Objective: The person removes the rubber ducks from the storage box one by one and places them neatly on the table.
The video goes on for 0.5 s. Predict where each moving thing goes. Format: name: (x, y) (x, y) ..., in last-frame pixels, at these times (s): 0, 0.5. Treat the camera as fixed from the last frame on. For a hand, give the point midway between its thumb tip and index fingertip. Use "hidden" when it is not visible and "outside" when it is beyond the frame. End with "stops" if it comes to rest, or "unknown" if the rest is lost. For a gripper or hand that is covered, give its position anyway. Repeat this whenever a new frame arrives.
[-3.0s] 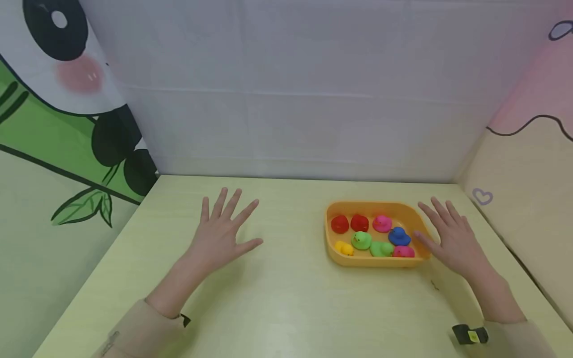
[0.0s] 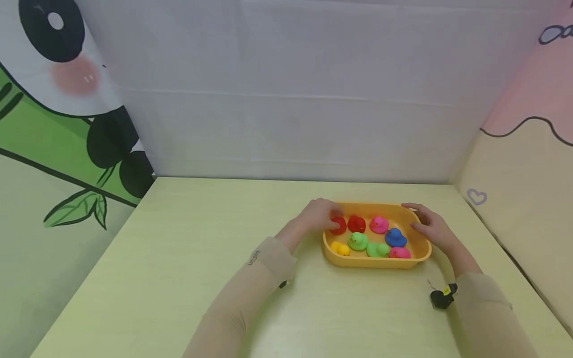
red rubber duck: (338, 226) (338, 211)

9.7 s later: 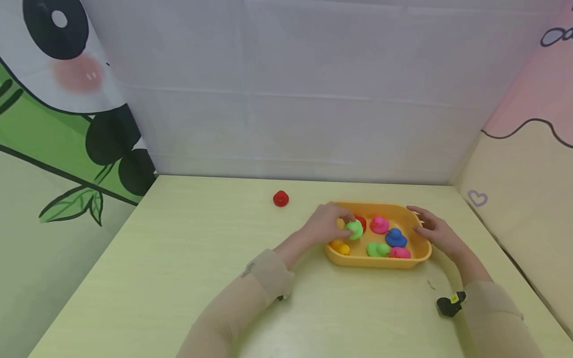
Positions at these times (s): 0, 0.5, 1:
green rubber duck: (355, 230) (346, 222) (332, 214)
left hand: (346, 227) (338, 220) (324, 211)

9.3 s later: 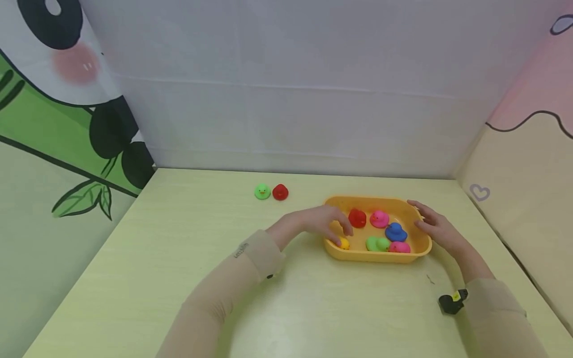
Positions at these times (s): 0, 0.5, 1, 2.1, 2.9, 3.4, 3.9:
yellow rubber duck: (343, 244) (343, 244) (345, 234) (341, 227) (328, 214) (315, 207) (295, 198)
left hand: (338, 240) (340, 235) (339, 234) (337, 223) (322, 212) (306, 206) (286, 198)

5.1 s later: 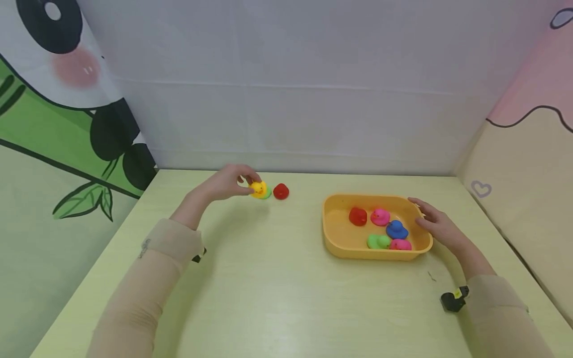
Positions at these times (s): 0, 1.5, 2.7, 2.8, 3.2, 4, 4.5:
yellow rubber duck: (259, 189) (243, 195) stops
left hand: (249, 187) (236, 191) (240, 190) (239, 190) (239, 187) (237, 187) (235, 184)

